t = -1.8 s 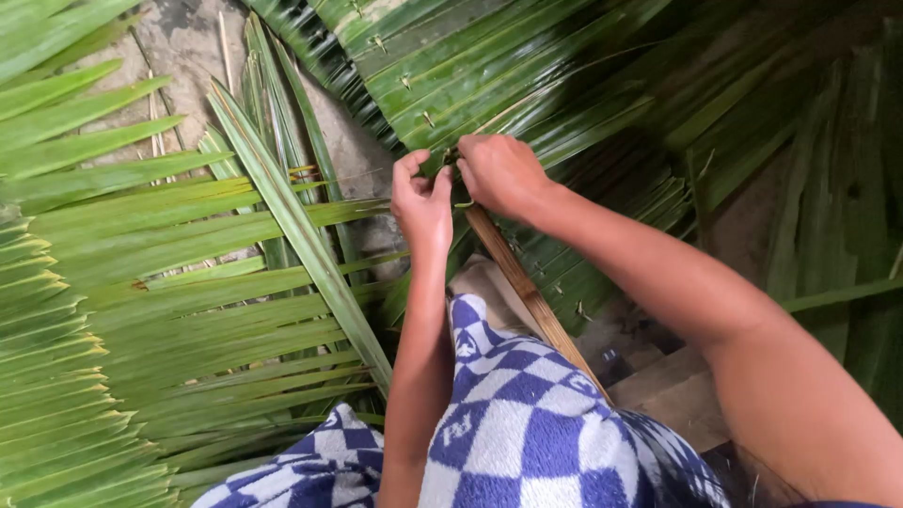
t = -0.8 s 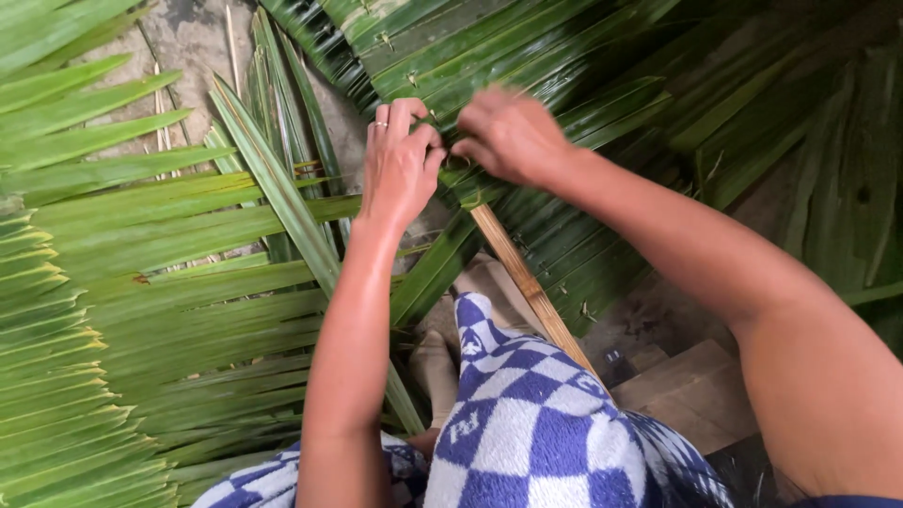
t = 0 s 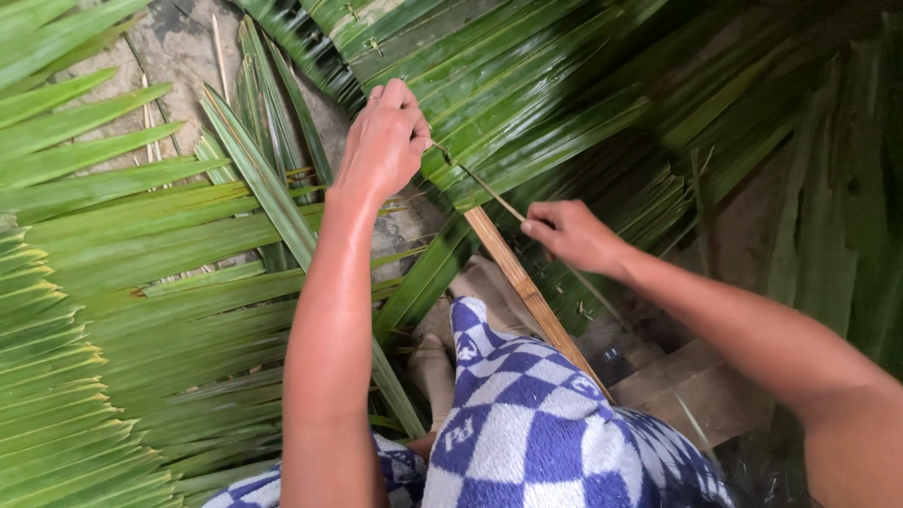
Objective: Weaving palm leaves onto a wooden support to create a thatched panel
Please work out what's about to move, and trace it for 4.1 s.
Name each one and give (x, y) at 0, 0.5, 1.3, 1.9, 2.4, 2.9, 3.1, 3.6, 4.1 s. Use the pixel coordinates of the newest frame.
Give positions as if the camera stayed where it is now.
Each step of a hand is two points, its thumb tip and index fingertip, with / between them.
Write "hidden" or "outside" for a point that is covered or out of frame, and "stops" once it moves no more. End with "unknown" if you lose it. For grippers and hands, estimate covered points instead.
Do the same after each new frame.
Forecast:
thin stitching strip: (578, 275) (618, 295) (649, 187) stops
left hand: (416, 136)/(412, 146) (427, 140)/(410, 147) (462, 154)/(454, 153) (461, 190)/(463, 196) (473, 193)/(480, 190) (458, 177)/(456, 174) stops
right hand: (527, 228)/(536, 244) (530, 221)/(544, 236) (462, 221)/(456, 211) (474, 241)/(474, 231) (525, 180)/(521, 174) (515, 150)/(513, 168) (487, 173)/(492, 186) (478, 222)/(486, 181) (467, 220)/(473, 233)

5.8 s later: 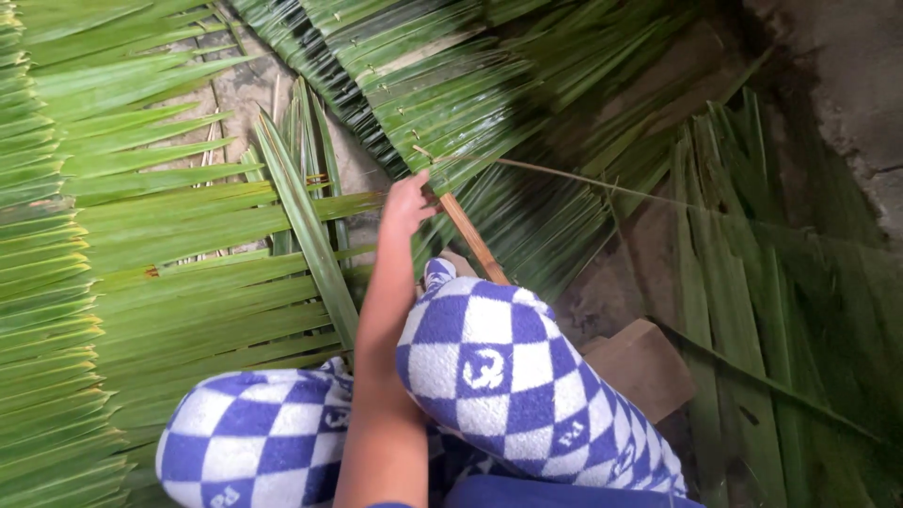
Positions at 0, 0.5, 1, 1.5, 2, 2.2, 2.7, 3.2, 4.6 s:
thin stitching strip: hidden hidden outside outside (580, 71) (574, 23) (581, 102) (304, 275) (304, 275)

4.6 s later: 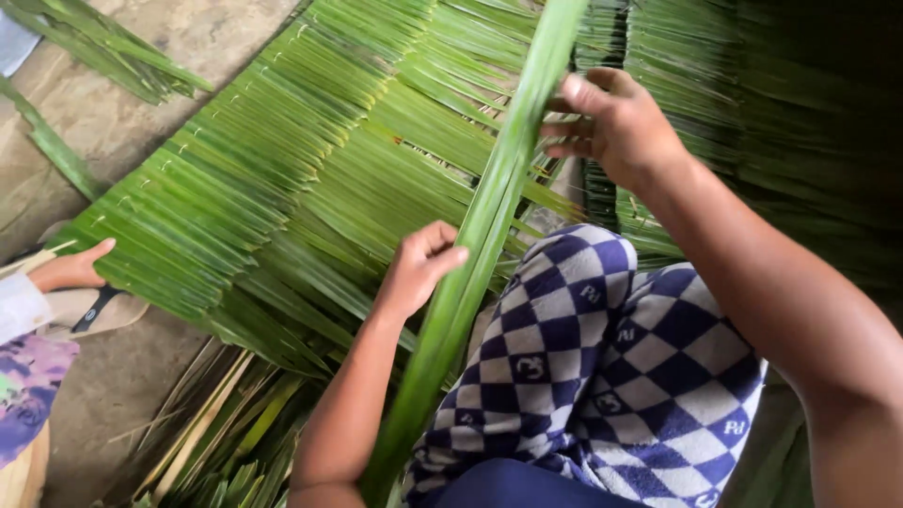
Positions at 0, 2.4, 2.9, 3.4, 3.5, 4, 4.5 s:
long green palm leaf: (487, 226) (399, 308) (399, 308) (399, 308) (399, 308) (399, 308) hidden
bunch of palm leaves: hidden hidden hidden (424, 189) (462, 157) (485, 177) (528, 153)
left hand: (462, 253)/(457, 252) (229, 492)/(210, 496) (305, 429)/(259, 392) (397, 269)/(376, 236) (447, 209)/(422, 177) (456, 201)/(439, 181) (474, 161)/(464, 157)

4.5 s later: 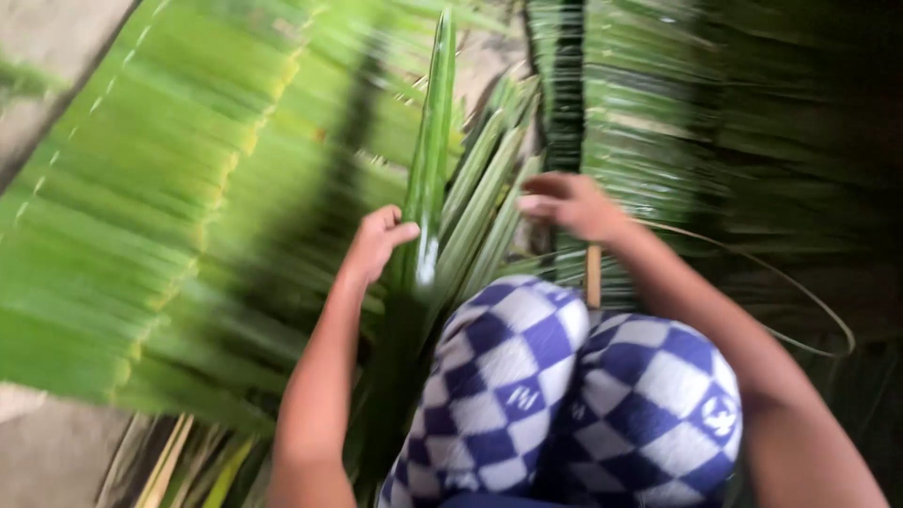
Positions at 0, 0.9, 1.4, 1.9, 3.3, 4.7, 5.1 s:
broad green palm leaf: (423, 212) (609, 151) hidden hidden (812, 298) (672, 339) (629, 289)
broad green palm leaf: hidden hidden (537, 164) (587, 165) (805, 287) (673, 331) (630, 283)
left hand: (424, 234)/(411, 229) (502, 186)/(507, 191) (509, 208)/(512, 194) (552, 212)/(575, 221) (725, 299)/(729, 296) (614, 339)/(595, 321) (614, 284)/(595, 277)
right hand: (529, 199)/(526, 183) (678, 119)/(668, 134) unknown

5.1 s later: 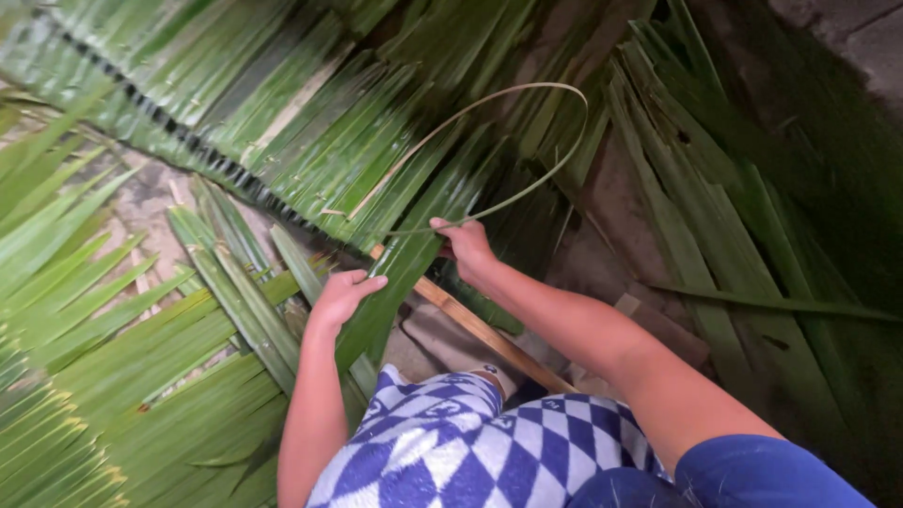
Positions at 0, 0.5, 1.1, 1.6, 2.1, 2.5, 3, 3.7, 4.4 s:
broad green palm leaf: (416, 254) (401, 248) (390, 255) (386, 261) (380, 266) (402, 255) (422, 211) (425, 214) (442, 228)
broad green palm leaf: (411, 250) (396, 244) (384, 252) (382, 257) (375, 264) (399, 253) (418, 209) (422, 211) (438, 225)
left hand: (386, 284)/(378, 287) (378, 266)/(358, 264) (381, 259)/(361, 258) (376, 259)/(356, 254) (392, 270)/(364, 268) (393, 240)/(381, 244) (386, 253)/(377, 254) (383, 250)/(376, 252) (382, 271)/(385, 274)
right hand: (433, 221)/(438, 219) (419, 218)/(424, 220) (387, 247)/(397, 233) (390, 243)/(404, 233) (388, 243)/(401, 236) (393, 241)/(404, 235) (486, 161)/(466, 173) (398, 224)/(412, 224) (420, 243)/(425, 242)

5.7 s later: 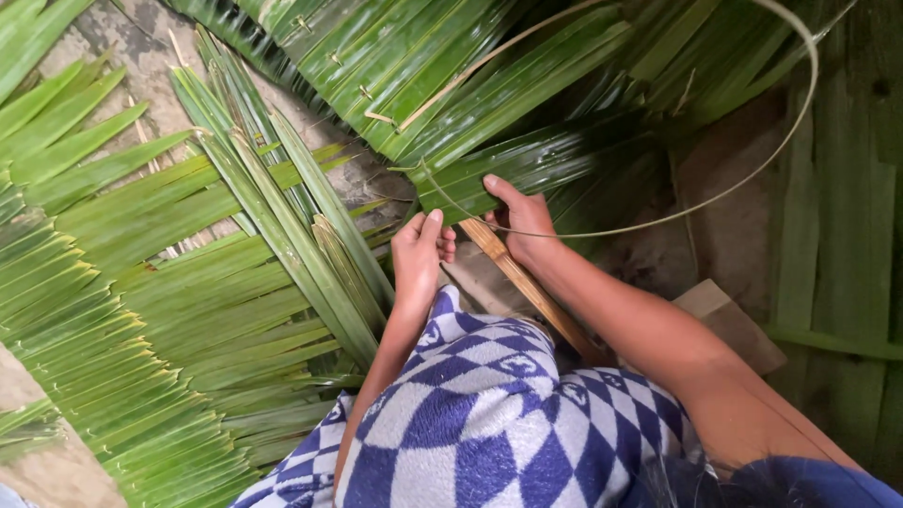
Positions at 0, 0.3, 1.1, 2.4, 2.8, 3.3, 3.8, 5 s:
broad green palm leaf: (501, 172) (501, 163) (499, 142) (487, 118) (482, 115) (481, 121) (479, 109) (487, 120)
broad green palm leaf: (497, 167) (497, 158) (492, 136) (481, 112) (475, 110) (475, 116) (473, 104) (480, 115)
left hand: (435, 211)/(447, 229) (433, 204)/(445, 220) (441, 160)/(415, 159) (422, 138)/(405, 149) (408, 160)/(416, 159) (412, 157)/(422, 170) (433, 169)/(437, 172) (453, 163)/(455, 174)
right hand: (485, 179)/(495, 184) (479, 169)/(491, 171) (477, 159)/(490, 159) (459, 137)/(477, 127) (453, 129)/(480, 113) (449, 138)/(468, 127) (457, 131)/(474, 125) (527, 81)/(535, 92)

